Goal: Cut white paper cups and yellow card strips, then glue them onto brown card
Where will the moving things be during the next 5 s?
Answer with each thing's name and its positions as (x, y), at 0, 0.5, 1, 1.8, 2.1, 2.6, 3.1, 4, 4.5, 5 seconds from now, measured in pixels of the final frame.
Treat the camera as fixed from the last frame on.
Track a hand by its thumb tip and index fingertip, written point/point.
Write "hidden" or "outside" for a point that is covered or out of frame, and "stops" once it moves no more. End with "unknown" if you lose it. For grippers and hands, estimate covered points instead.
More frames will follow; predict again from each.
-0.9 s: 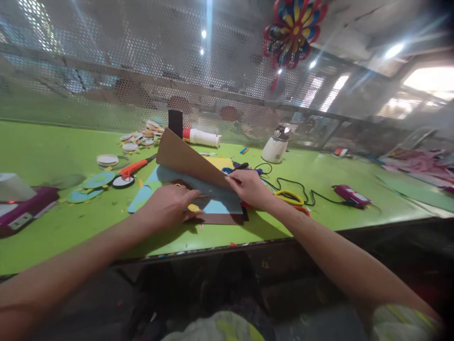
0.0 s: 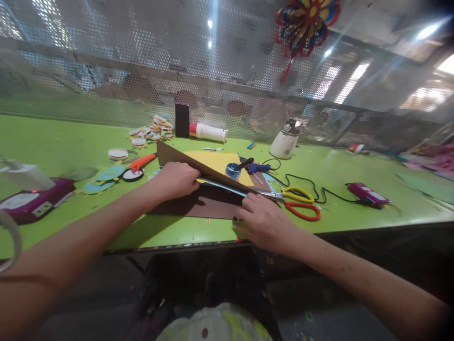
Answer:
large brown card sheet: (199, 169) (205, 168) (203, 166) (204, 185) (206, 167) (205, 166) (207, 165) (206, 164) (205, 167) (203, 172)
light blue card sheet: (223, 187) (223, 186) (225, 185) (213, 202) (219, 183) (219, 183) (217, 181) (218, 180) (216, 183) (211, 189)
dark brown card sheet: (202, 206) (203, 205) (206, 188) (207, 208) (203, 201) (204, 199) (194, 197) (194, 197) (175, 196) (222, 210)
yellow card strip: (201, 180) (202, 177) hidden hidden (192, 177) (192, 174) (192, 170) hidden hidden hidden
left hand: (195, 181)/(192, 181) (196, 179)/(192, 182) (198, 175)/(192, 173) (182, 202)/(185, 198) (181, 180)/(183, 183) (182, 175)/(182, 180) (184, 171)/(186, 177) (184, 169)/(188, 174) (183, 173)/(186, 178) (182, 183)/(187, 186)
right hand: (237, 216)/(240, 214) (240, 218)/(240, 223) (242, 194)/(245, 198) (245, 206)/(246, 214) (243, 211)/(243, 217) (245, 205)/(244, 213) (227, 214)/(235, 219) (187, 220)/(184, 216) (185, 217)/(185, 212) (202, 211)/(189, 211)

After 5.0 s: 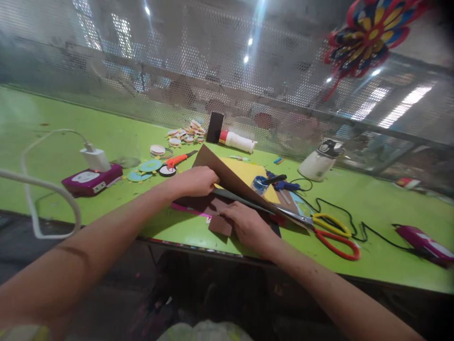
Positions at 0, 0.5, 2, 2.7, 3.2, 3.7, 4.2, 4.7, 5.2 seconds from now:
large brown card sheet: (233, 180) (234, 194) (239, 204) stops
light blue card sheet: (238, 198) (183, 177) stops
small brown card rectangle: (221, 225) (217, 229) hidden (243, 186) (245, 178) (247, 182) (247, 182) (247, 185) (235, 183)
red and yellow scissors: (317, 228) (317, 228) (317, 228) (313, 225) (305, 225) (297, 219) (295, 221) (295, 223) (293, 229)
left hand: (211, 186)/(215, 190) (213, 199)/(220, 194) unknown
right hand: (229, 218)/(216, 216) (232, 219)/(218, 218) (254, 200)/(256, 198) (331, 234)/(309, 217) (302, 231)/(290, 221) (286, 224)/(276, 216) (283, 226)/(276, 221) (282, 228)/(275, 226) (286, 234)/(280, 226)

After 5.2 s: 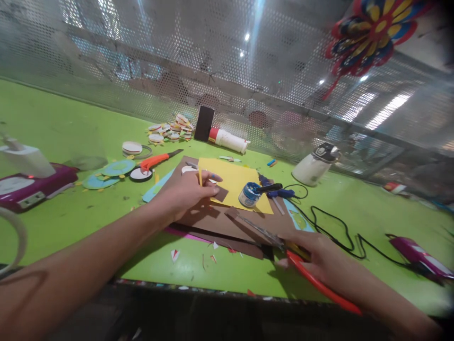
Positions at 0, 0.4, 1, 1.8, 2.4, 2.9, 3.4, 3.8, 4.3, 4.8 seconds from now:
small brown card rectangle: (220, 194) (223, 188) (236, 200) (228, 186) (227, 189) (223, 184) (225, 190) (230, 194) (230, 192) (230, 191)
yellow card strip: (201, 178) (197, 178) (204, 185) (198, 182) (200, 183) (195, 180) (198, 185) (202, 189) (202, 183) (203, 182)
red and yellow scissors: (287, 250) (302, 239) (313, 245) stops
small blue jar with black stick: (249, 195) (249, 195) (249, 195) (249, 195) (249, 195) (251, 193) (264, 152) (259, 154) stops
blue hot glue gun: (277, 190) (277, 190) (277, 190) (274, 189) (271, 187) (278, 187) (278, 187) (278, 187) (277, 189) (310, 166)
left hand: (224, 193)/(224, 184) (226, 190)/(223, 181) (236, 201)/(233, 191) (229, 189)/(224, 188) (227, 191)/(223, 192) (222, 188)/(219, 187) (228, 189)/(220, 191) (233, 190)/(223, 195) (229, 194)/(225, 195) (228, 192)/(222, 194)
right hand: (280, 259)/(272, 245) (309, 241)/(294, 225) (238, 202)/(239, 216) (281, 188)/(281, 185) (271, 191)/(270, 184) (252, 195)/(252, 189) (261, 151)/(262, 150) unknown

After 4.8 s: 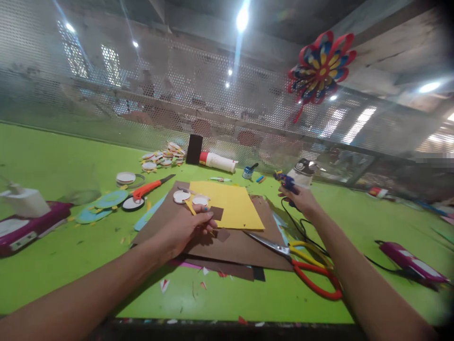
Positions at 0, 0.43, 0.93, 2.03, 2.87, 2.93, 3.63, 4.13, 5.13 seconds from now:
small brown card rectangle: (216, 213) (210, 207) (213, 207) (208, 202) (206, 201) (207, 201) (205, 200) (204, 200) (212, 207)
blue hot glue gun: (287, 183) (248, 207) (251, 217) (247, 219) (249, 219) (248, 219) (250, 219) (250, 220) (246, 218)
left hand: (214, 215)/(209, 218) (209, 207)/(207, 212) (210, 209)/(210, 214) (207, 208)/(208, 200) (203, 206)/(206, 201) (204, 206)/(207, 201) (202, 204)/(202, 201) (202, 204)/(203, 200) (213, 207)/(211, 209)
right hand: (276, 191)/(276, 190) (250, 221)/(245, 224) (255, 242)/(251, 243) (252, 236)/(242, 240) (252, 237)/(245, 241) (252, 237)/(246, 241) (253, 238)/(246, 239) (253, 240)/(249, 243) (249, 236)/(246, 246)

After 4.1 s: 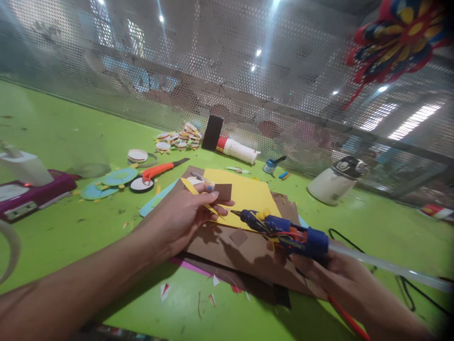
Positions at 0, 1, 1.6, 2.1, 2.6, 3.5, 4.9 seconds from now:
small brown card rectangle: (223, 192) (232, 203) (233, 203) (233, 204) (234, 206) stops
yellow card strip: (197, 193) (205, 200) stops
blue hot glue gun: (291, 234) (287, 230) (287, 228) (289, 228) (291, 227) (292, 229) (281, 204)
left hand: (219, 197)/(222, 192) (233, 203)/(231, 205) (233, 204)/(227, 205) (234, 204)/(224, 206) (231, 206)/(226, 206) (230, 205)/(225, 208) (230, 209)/(223, 210)
right hand: (287, 258)/(274, 255) (282, 251)/(271, 260) (281, 253)/(271, 255) (282, 256)/(271, 251) (287, 250)/(280, 260) (289, 253)/(280, 254) (281, 210)/(282, 205)

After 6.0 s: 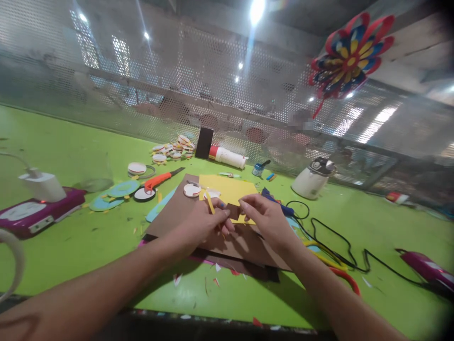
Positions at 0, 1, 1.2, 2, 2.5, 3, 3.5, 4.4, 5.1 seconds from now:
small brown card rectangle: (233, 211) (245, 203) (250, 197) (241, 204) (243, 206) (241, 208) (238, 213) (237, 216) (238, 220)
yellow card strip: (210, 203) (219, 214) (221, 211) (230, 218) (222, 210) (224, 211) (226, 213) (231, 221) (231, 228)
left hand: (236, 211)/(232, 223) (232, 220)/(236, 216) (232, 210)/(238, 212) (242, 217)/(241, 237) (231, 202)/(227, 214) (233, 207)/(232, 211) (229, 199)/(225, 205) (232, 211)/(226, 219) (232, 219)/(224, 227)
right hand: (242, 202)/(240, 206) (252, 202)/(252, 210) (257, 197)/(258, 203) (248, 203)/(249, 211) (250, 204)/(251, 214) (249, 206)/(250, 215) (247, 212)/(248, 222) (245, 214)/(245, 223) (241, 217)/(239, 225)

